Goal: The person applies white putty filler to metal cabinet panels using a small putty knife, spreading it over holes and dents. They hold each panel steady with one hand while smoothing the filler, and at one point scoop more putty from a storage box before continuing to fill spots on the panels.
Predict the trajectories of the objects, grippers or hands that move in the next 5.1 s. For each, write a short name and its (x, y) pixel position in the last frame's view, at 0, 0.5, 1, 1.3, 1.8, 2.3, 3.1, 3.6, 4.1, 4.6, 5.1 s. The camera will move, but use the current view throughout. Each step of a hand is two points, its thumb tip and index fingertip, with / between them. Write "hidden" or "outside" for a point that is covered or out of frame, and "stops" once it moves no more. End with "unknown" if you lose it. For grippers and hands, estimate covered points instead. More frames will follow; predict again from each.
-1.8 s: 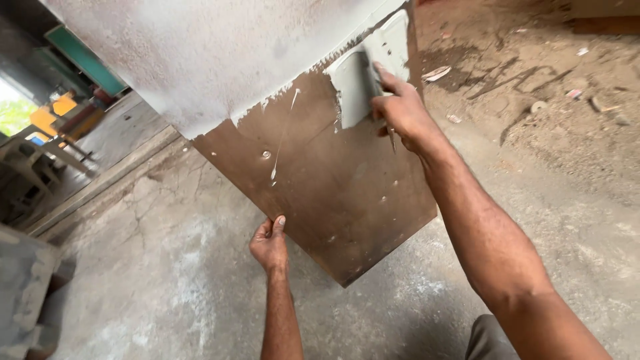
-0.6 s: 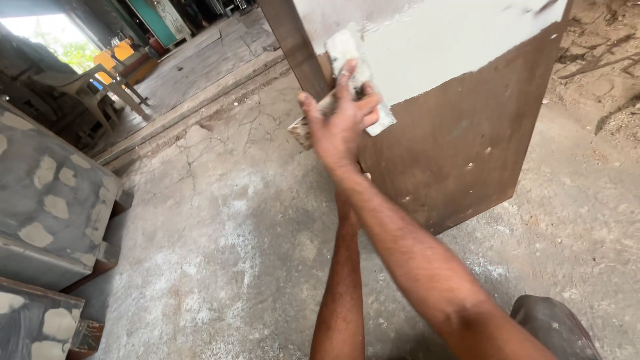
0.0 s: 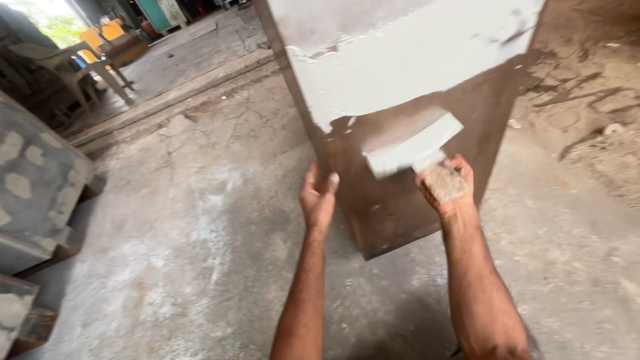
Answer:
wide putty knife: (423, 158) (384, 78) (337, 79) (380, 65) (552, 10) (481, 126) (449, 117) (506, 45) (498, 46) (393, 131) (517, 39)
left hand: (338, 167)/(319, 149) (342, 140)/(325, 139) (344, 146)/(330, 145) (341, 148)/(329, 144) (330, 170)/(316, 171) (327, 172)/(315, 181) (331, 171)/(326, 169) (331, 172)/(326, 171) (332, 172)/(327, 171) (336, 174)/(327, 165) (339, 173)/(331, 163)
right hand: (448, 160)/(437, 136) (422, 113)/(375, 117) (372, 108)/(336, 106) (421, 94)/(376, 98) (607, 48)/(532, 52) (496, 149)/(465, 136) (449, 135)/(459, 101) (485, 72)/(506, 38) (473, 63)/(497, 40) (391, 150)/(404, 114) (508, 48)/(521, 24)

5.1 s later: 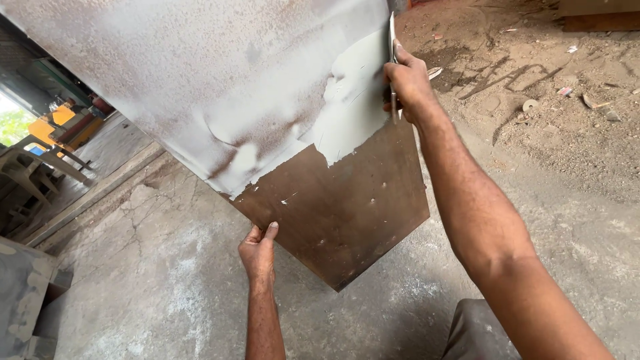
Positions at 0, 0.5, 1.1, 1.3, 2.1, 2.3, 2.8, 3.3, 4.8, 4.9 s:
wide putty knife: (393, 62) (333, 155) (376, 124) (345, 145) (246, 224) (258, 245) (414, 116) (374, 116) (382, 179) (382, 198)
left hand: (275, 219)/(268, 210) (275, 227)/(261, 212) (282, 245)/(270, 214) (279, 241)/(276, 225) (241, 288)/(243, 273) (210, 294)/(201, 272) (222, 217)/(220, 204) (207, 219)/(208, 206) (214, 235)/(230, 224) (216, 237)/(228, 227)
right hand: (386, 72)/(394, 48) (342, 172)/(340, 147) (361, 136)/(378, 121) (325, 154)/(352, 127) (211, 241)/(241, 206) (262, 267)/(272, 234) (401, 134)/(412, 106) (371, 139)/(376, 117) (369, 204)/(364, 178) (369, 215)/(368, 185)

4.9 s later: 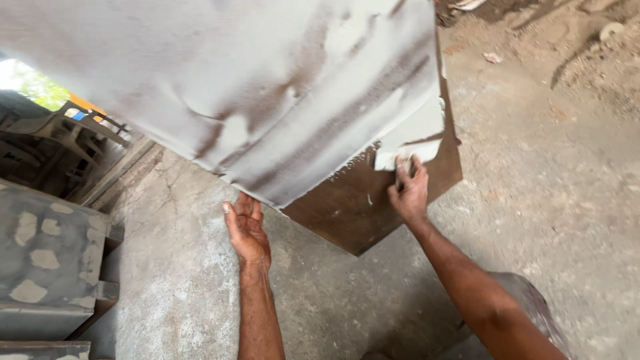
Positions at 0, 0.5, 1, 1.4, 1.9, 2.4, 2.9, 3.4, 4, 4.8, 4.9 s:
wide putty knife: (407, 157) (442, 116) (400, 148) (341, 195) (290, 230) (434, 164) (428, 100) (332, 186) (374, 223) (419, 177) (420, 188)
left hand: (223, 206)/(239, 192) (254, 211)/(261, 200) (242, 213)/(267, 203) (236, 207)/(277, 203) (217, 213)/(266, 195) (221, 205)/(262, 185) (230, 198)/(250, 188) (234, 196)/(262, 183) (249, 212)/(282, 193) (280, 250)/(287, 233) (275, 252)/(282, 236)
right hand: (392, 176)/(391, 142) (431, 146)/(446, 117) (381, 163)/(399, 137) (310, 207)/(340, 175) (265, 237)/(288, 208) (418, 166)/(438, 136) (421, 126)/(428, 104) (334, 212)/(335, 182) (373, 249)/(364, 220) (412, 200)/(404, 176) (413, 210)/(407, 186)

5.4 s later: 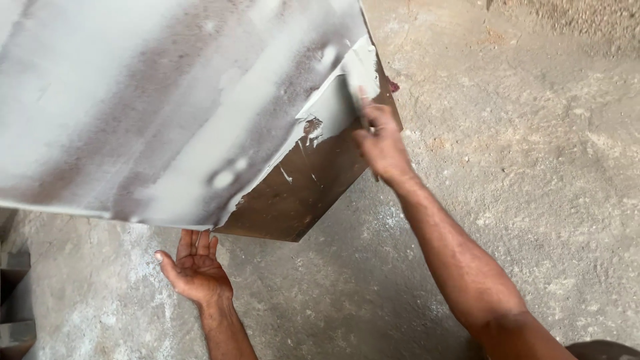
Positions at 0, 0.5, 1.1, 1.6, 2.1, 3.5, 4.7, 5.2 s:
wide putty knife: (362, 98) (329, 117) (262, 205) (239, 257) (397, 65) (224, 227) (365, 133) (298, 205)
left hand: (158, 256)/(187, 227) (162, 256)/(193, 216) (125, 281)/(186, 221) (92, 310)/(151, 236) (118, 263)/(172, 210) (81, 317)/(108, 243) (153, 252)/(188, 218) (137, 270)/(198, 217)
right hand: (359, 130)/(362, 83) (325, 154)/(328, 117) (232, 234)/(262, 195) (243, 288)/(231, 257) (387, 93)/(395, 58) (236, 266)/(229, 226) (351, 147)/(355, 126) (278, 222)/(300, 203)

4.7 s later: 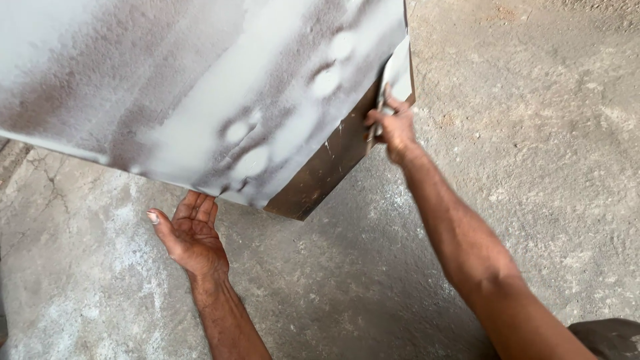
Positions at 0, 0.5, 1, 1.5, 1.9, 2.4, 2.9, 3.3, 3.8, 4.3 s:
wide putty knife: (381, 100) (305, 180) (259, 227) (419, 70) (361, 113) (265, 236) (413, 147) (403, 107) (374, 151) (407, 119)
left hand: (150, 218)/(187, 189) (131, 239)/(199, 186) (143, 238)/(197, 195) (146, 222)/(181, 194) (136, 231)/(184, 195) (148, 231)/(196, 188) (195, 224)/(209, 199) (216, 243)/(229, 216) (245, 244)/(241, 226) (355, 207)/(355, 192)
right hand: (365, 115)/(369, 93) (285, 197)/(306, 179) (246, 247)/(257, 214) (402, 103)/(420, 69) (363, 141)/(361, 112) (278, 259)/(269, 229) (396, 166)/(415, 135) (386, 125)/(409, 96) (366, 159)/(378, 134) (403, 144)/(403, 115)

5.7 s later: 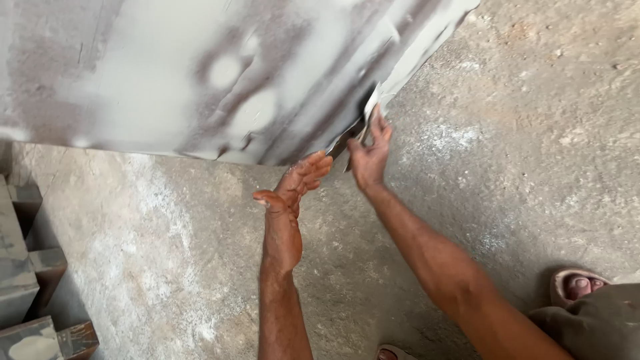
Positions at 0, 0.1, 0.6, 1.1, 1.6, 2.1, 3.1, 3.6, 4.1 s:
wide putty knife: (369, 115) (346, 136) (311, 202) outside (385, 92) (327, 160) (538, 27) outside hidden
left hand: (258, 195)/(324, 154) (255, 205)/(319, 162) (243, 227)/(309, 174) (310, 160)/(364, 128) (278, 172)/(340, 129) (233, 217)/(309, 164) (303, 184)/(364, 134) (37, 213)/(98, 159) unknown
right hand: (349, 136)/(375, 99) (332, 150)/(357, 111) (291, 202)/(304, 170) (475, 30)/outside (379, 122)/(382, 66) (312, 186)/(319, 138) (539, 4)/(525, 1) outside unknown

